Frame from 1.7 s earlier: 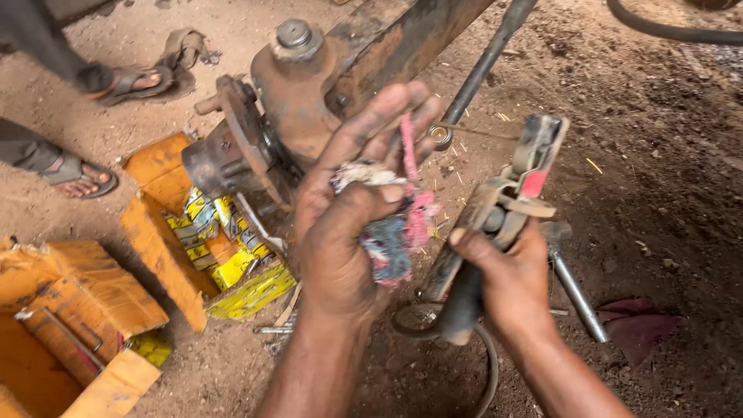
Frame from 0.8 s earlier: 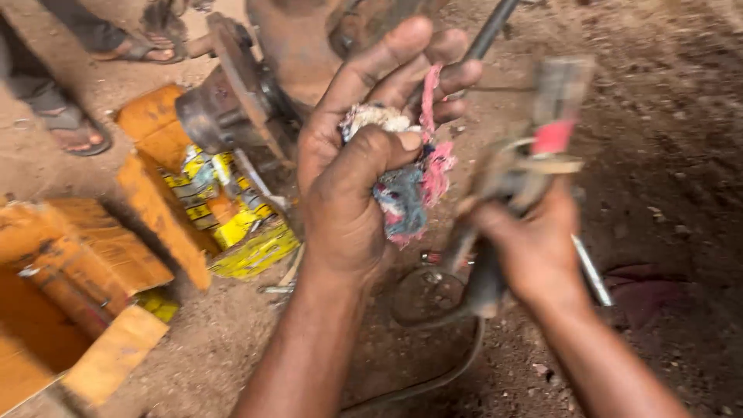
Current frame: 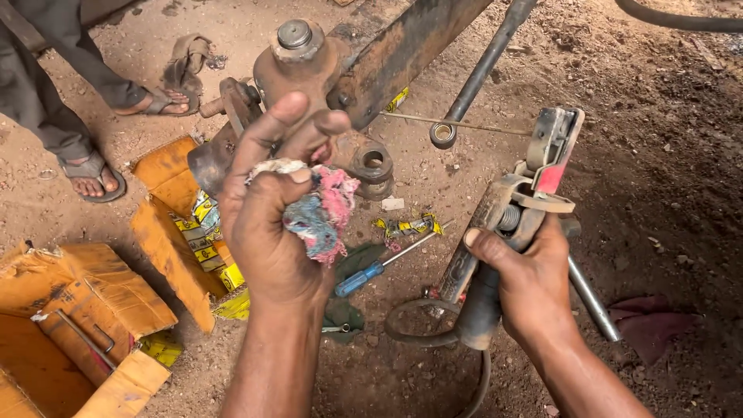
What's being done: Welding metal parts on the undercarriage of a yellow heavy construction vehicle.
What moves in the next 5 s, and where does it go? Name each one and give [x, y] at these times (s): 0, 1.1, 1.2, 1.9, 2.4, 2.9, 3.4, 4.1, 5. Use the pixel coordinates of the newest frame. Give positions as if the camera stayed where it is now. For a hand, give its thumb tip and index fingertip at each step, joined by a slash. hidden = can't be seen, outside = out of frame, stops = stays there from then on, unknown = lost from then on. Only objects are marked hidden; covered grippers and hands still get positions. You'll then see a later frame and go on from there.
welding electrode holder with rod: [514, 218] [485, 221] [485, 221] [495, 225] [511, 230] [507, 237] [505, 243] [511, 246] [510, 250]
pink, blue and white rag: [316, 209] [385, 219] [387, 219] [386, 221] [335, 202] [342, 204] [346, 206] [347, 206] [355, 207]
left hand: [302, 184]/[299, 101] [376, 188]/[387, 126] [378, 188]/[386, 125] [378, 189]/[385, 134] [313, 171]/[314, 101] [323, 175]/[326, 103] [325, 179]/[333, 106] [331, 175]/[338, 108] [339, 178]/[345, 112]
right hand: [472, 234]/[503, 201] [446, 236]/[474, 203] [446, 236]/[475, 200] [460, 238]/[484, 209] [472, 242]/[495, 216] [470, 255]/[492, 222] [468, 265]/[493, 216] [470, 266]/[505, 229] [470, 273]/[507, 232]

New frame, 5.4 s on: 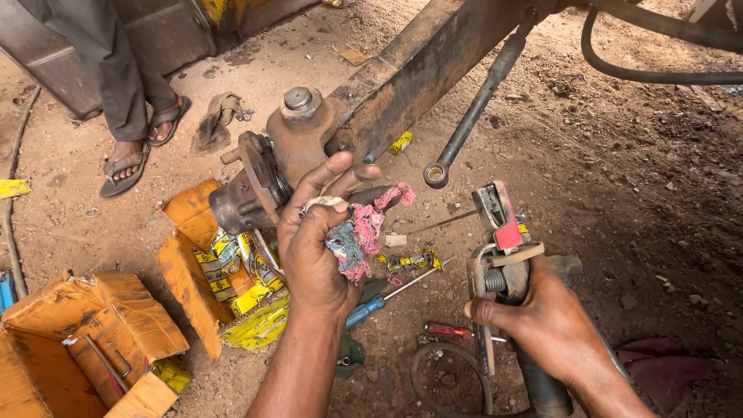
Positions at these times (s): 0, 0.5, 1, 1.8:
welding electrode holder with rod: [507, 282] [524, 285] [547, 321] [534, 327]
pink, blue and white rag: [354, 238] [357, 237] [373, 232] [330, 206]
left hand: [341, 210]/[345, 157] [343, 210]/[348, 157] [360, 203]/[369, 152] [313, 176]/[289, 131]
right hand: [471, 305]/[506, 270] [497, 320]/[523, 268] [555, 378]/[586, 303] [558, 383]/[572, 307]

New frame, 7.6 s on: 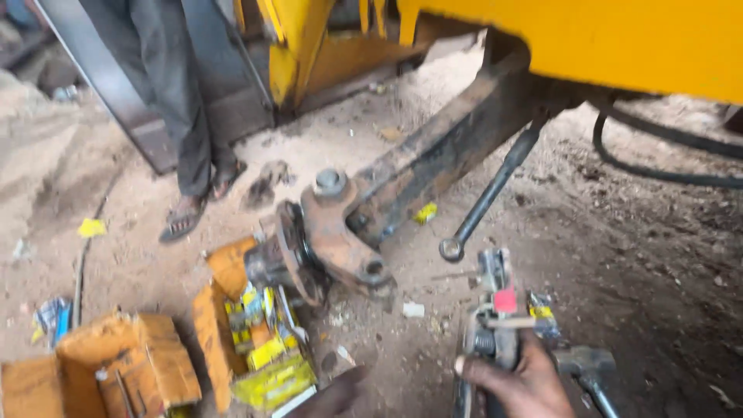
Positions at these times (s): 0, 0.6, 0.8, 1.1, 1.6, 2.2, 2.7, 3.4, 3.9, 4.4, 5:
welding electrode holder with rod: [495, 343] [487, 345] [487, 347] [493, 348] [498, 350] [501, 346] [516, 349] outside outside outside outside
left hand: [395, 416]/[381, 373] [438, 391]/[441, 378] [447, 409]/[448, 385] [443, 417]/[433, 377] outside/[413, 381] [431, 413]/[416, 375] outside/[366, 413] [201, 400]/[231, 357] [138, 270]/[263, 268] [166, 274]/[305, 279] [262, 286]/[394, 306]
right hand: [468, 359]/[491, 319] [456, 357]/[487, 327] [453, 360]/[489, 322] [461, 362]/[484, 333] [461, 360]/[491, 331] [464, 356]/[488, 336] [478, 363]/[501, 331] outside outside outside outside

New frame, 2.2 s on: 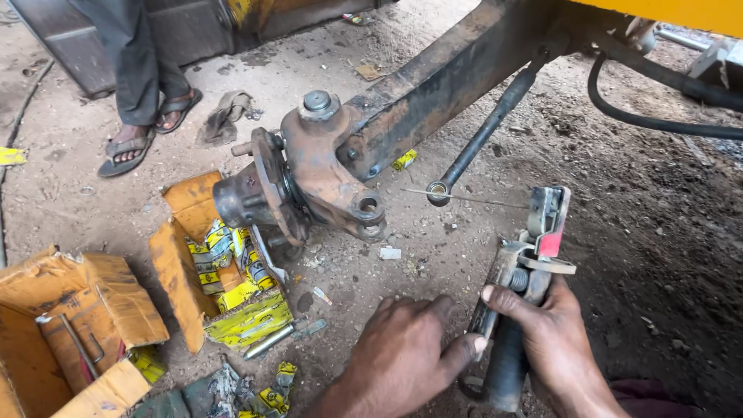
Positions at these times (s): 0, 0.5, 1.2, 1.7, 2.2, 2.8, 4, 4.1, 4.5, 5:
welding electrode holder with rod: [525, 282] [537, 284] [567, 394] outside [456, 411] [447, 398] [433, 396] [439, 397] [428, 397] [427, 405]
left hand: [472, 346]/[446, 313] [399, 411]/[396, 354] [227, 352]/[250, 306] [168, 187]/[330, 188] [203, 196]/[377, 203] [320, 214]/[466, 234] [335, 212]/[473, 241] [313, 196]/[461, 233] [338, 205]/[481, 243] [341, 205]/[478, 251]
right hand: [490, 294]/[508, 275] [501, 299]/[517, 270] [588, 404]/[552, 364] outside/[480, 403] [492, 415]/[440, 398] [479, 398]/[432, 383] [463, 386]/[422, 379] [465, 388]/[431, 372] [457, 392]/[422, 372] [454, 393]/[413, 379]

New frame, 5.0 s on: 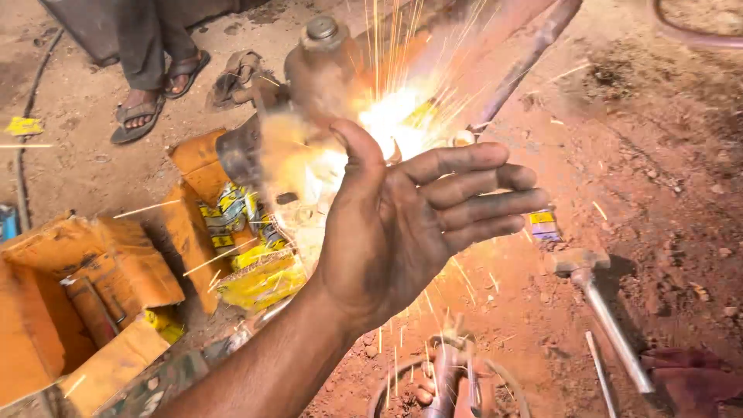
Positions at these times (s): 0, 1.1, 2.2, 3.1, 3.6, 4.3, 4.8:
welding electrode holder with rod: [448, 360] [464, 360] [448, 352] [447, 350] [451, 350] [446, 348] [439, 345]
left hand: [338, 121]/[492, 164] [187, 80]/[391, 80] [289, 118]/[468, 137] [316, 127]/[484, 155] [319, 129]/[489, 158] [322, 129]/[494, 160] [326, 120]/[486, 157]
right hand: [476, 348]/[434, 335] [493, 355]/[452, 340] [480, 348]/[431, 342] [479, 347]/[432, 341] [482, 347]/[434, 341] [480, 347]/[434, 339] [474, 347]/[426, 338]

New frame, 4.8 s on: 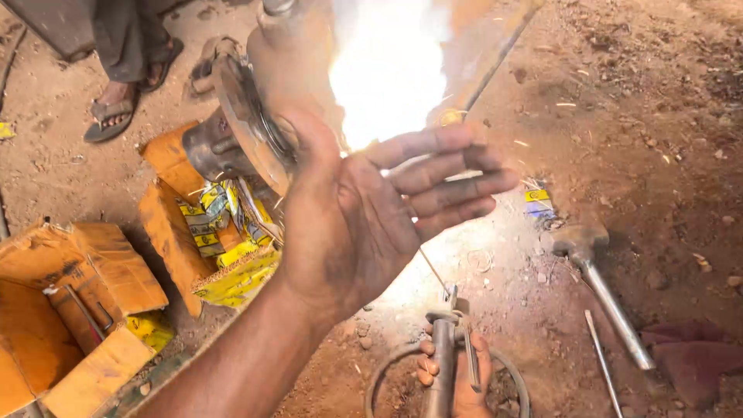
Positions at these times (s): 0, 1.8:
left hand: [294, 112]/[468, 142] [290, 130]/[478, 155]

